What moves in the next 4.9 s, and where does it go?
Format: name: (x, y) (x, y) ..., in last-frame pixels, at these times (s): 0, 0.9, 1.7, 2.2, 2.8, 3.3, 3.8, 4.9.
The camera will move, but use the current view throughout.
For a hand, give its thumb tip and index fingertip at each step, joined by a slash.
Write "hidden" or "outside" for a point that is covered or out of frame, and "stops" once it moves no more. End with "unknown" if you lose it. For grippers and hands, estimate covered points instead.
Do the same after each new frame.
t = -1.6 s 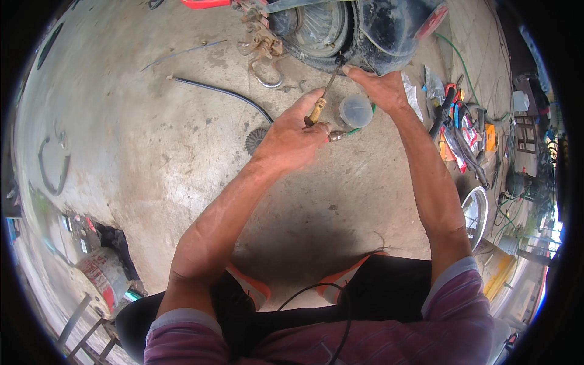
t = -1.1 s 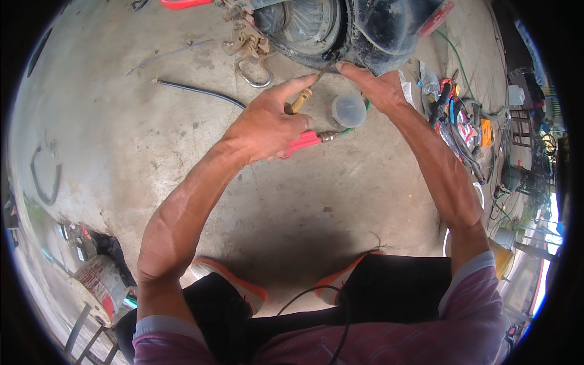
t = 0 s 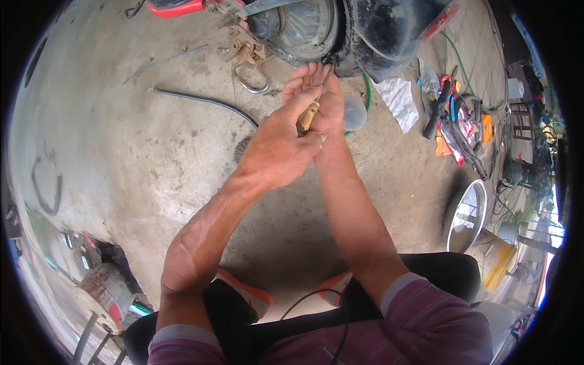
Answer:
yellow-handled screwdriver: (314, 108) (315, 102) (318, 98) (310, 90) (313, 90) (313, 92) (321, 89) (292, 91)
left hand: (315, 135)/(313, 90) (317, 135)/(315, 89) (312, 127)/(317, 76) (295, 124)/(309, 87) (299, 124)/(315, 76) (304, 121)/(317, 72) (307, 119)/(316, 71) (277, 120)/(303, 80)
right hand: (330, 66)/(318, 68) (334, 63)/(321, 65) (343, 61)/(325, 60) (338, 61)/(322, 61) (339, 59)/(322, 61) (327, 63)/(350, 53) (339, 59)/(346, 45) (343, 56)/(355, 38)

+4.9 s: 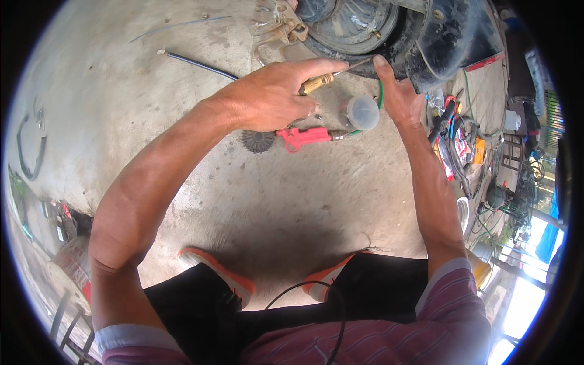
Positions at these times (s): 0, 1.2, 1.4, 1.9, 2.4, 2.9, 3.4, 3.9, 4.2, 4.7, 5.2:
yellow-handled screwdriver: (324, 79) (330, 76) (331, 77) (326, 77) (329, 80) (333, 82) (337, 87) (334, 89) (337, 90) (338, 95) (329, 99)
left hand: (304, 105)/(334, 71) (311, 96)/(339, 70) (312, 95)/(340, 68) (309, 97)/(339, 66) (310, 99)/(340, 66) (317, 102)/(345, 70) (321, 108)/(347, 74) (318, 102)/(347, 67) (321, 103)/(349, 67) (325, 109)/(349, 70) (315, 109)/(341, 72)
right hand: (376, 57)/(390, 44) (382, 61)/(393, 47) (384, 56)/(397, 44) (378, 62)/(386, 50) (377, 59)/(391, 45) (380, 54)/(397, 43) (380, 56)/(400, 42) (380, 58)/(394, 45) (380, 55)/(400, 41) (381, 55)/(400, 40) (382, 55)/(404, 37)

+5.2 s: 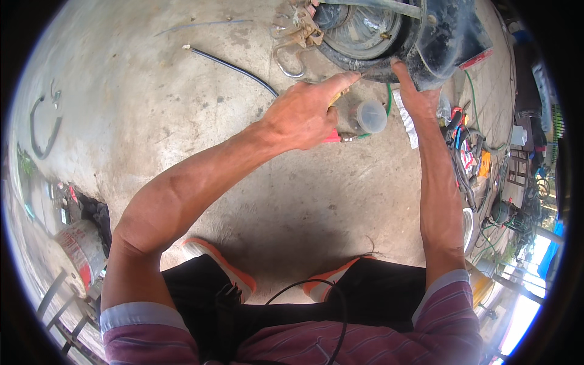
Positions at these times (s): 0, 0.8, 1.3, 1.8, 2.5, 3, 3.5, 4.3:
yellow-handled screwdriver: (340, 94) (343, 91) (348, 92) (343, 83) (347, 177) stops
left hand: (328, 106)/(352, 74) (326, 106)/(350, 75) (341, 104)/(360, 70) (335, 97)/(357, 65) (374, 52)/(377, 38) (376, 43)/(370, 35) stops

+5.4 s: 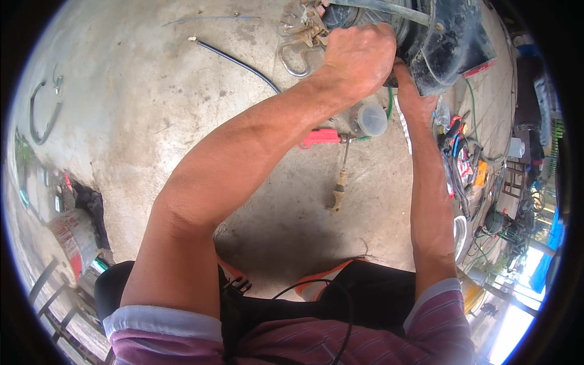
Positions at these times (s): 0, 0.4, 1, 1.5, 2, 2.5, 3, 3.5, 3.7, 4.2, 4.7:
yellow-handled screwdriver: (343, 177) (343, 177) (343, 177) (343, 177) (343, 177) (343, 177) (343, 177) (343, 188) (368, 156) (393, 128) (370, 96)
right hand: (393, 62)/(411, 51) (396, 65)/(408, 51) (390, 68)/(403, 56) (387, 70)/(400, 56) (387, 74)/(398, 63) (390, 71)/(401, 63) (321, 212)/(338, 215) (336, 208)/(343, 202) (355, 179)/(349, 171) (377, 147)/(369, 143) (359, 93)/(339, 102)

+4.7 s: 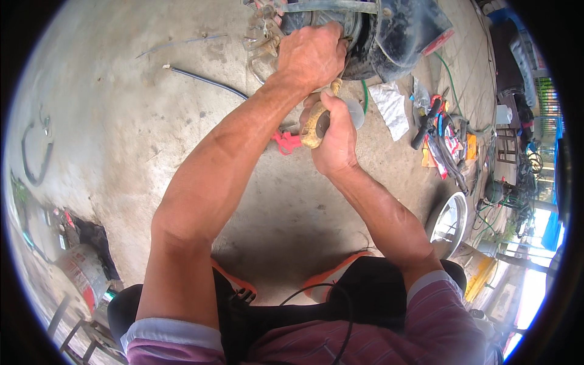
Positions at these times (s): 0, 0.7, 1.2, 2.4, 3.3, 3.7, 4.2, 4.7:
yellow-handled screwdriver: (330, 94) (296, 88) (303, 90) hidden (326, 108) (329, 93) (329, 71) (317, 64)
left hand: (342, 44)/(333, 41) (340, 40)/(333, 39) (335, 40)/(333, 38) (342, 45)/(336, 50) (333, 49)/(327, 53) (332, 49)/(325, 51) (338, 47)/(333, 53) (340, 49)/(335, 51)
right hand: (325, 93)/(308, 105) (314, 74)/(288, 64) (312, 74)/(290, 66) (285, 93)/(284, 87) (333, 117)/(306, 128) (331, 89)/(306, 101) (309, 74)/(280, 103) (286, 70)/(268, 94)

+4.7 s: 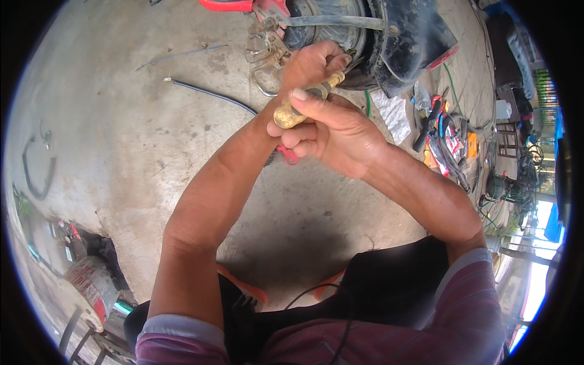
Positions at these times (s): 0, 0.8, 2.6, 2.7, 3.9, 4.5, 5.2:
yellow-handled screwdriver: (327, 86) (323, 82) (307, 74) (307, 74) (314, 63) (307, 55) (306, 65)
left hand: (345, 60)/(339, 61) (283, 55)/(349, 65) (303, 61)/(334, 53) (303, 62)/(334, 54) (302, 49)/(313, 49) (336, 41)/(338, 42) (357, 48)/(353, 50)
right hand: (295, 90)/(277, 113) (283, 94)/(268, 109) (263, 71)/(251, 95) (263, 71)/(251, 96) (269, 59)/(254, 85) (257, 47)/(246, 76) (255, 61)/(244, 87)

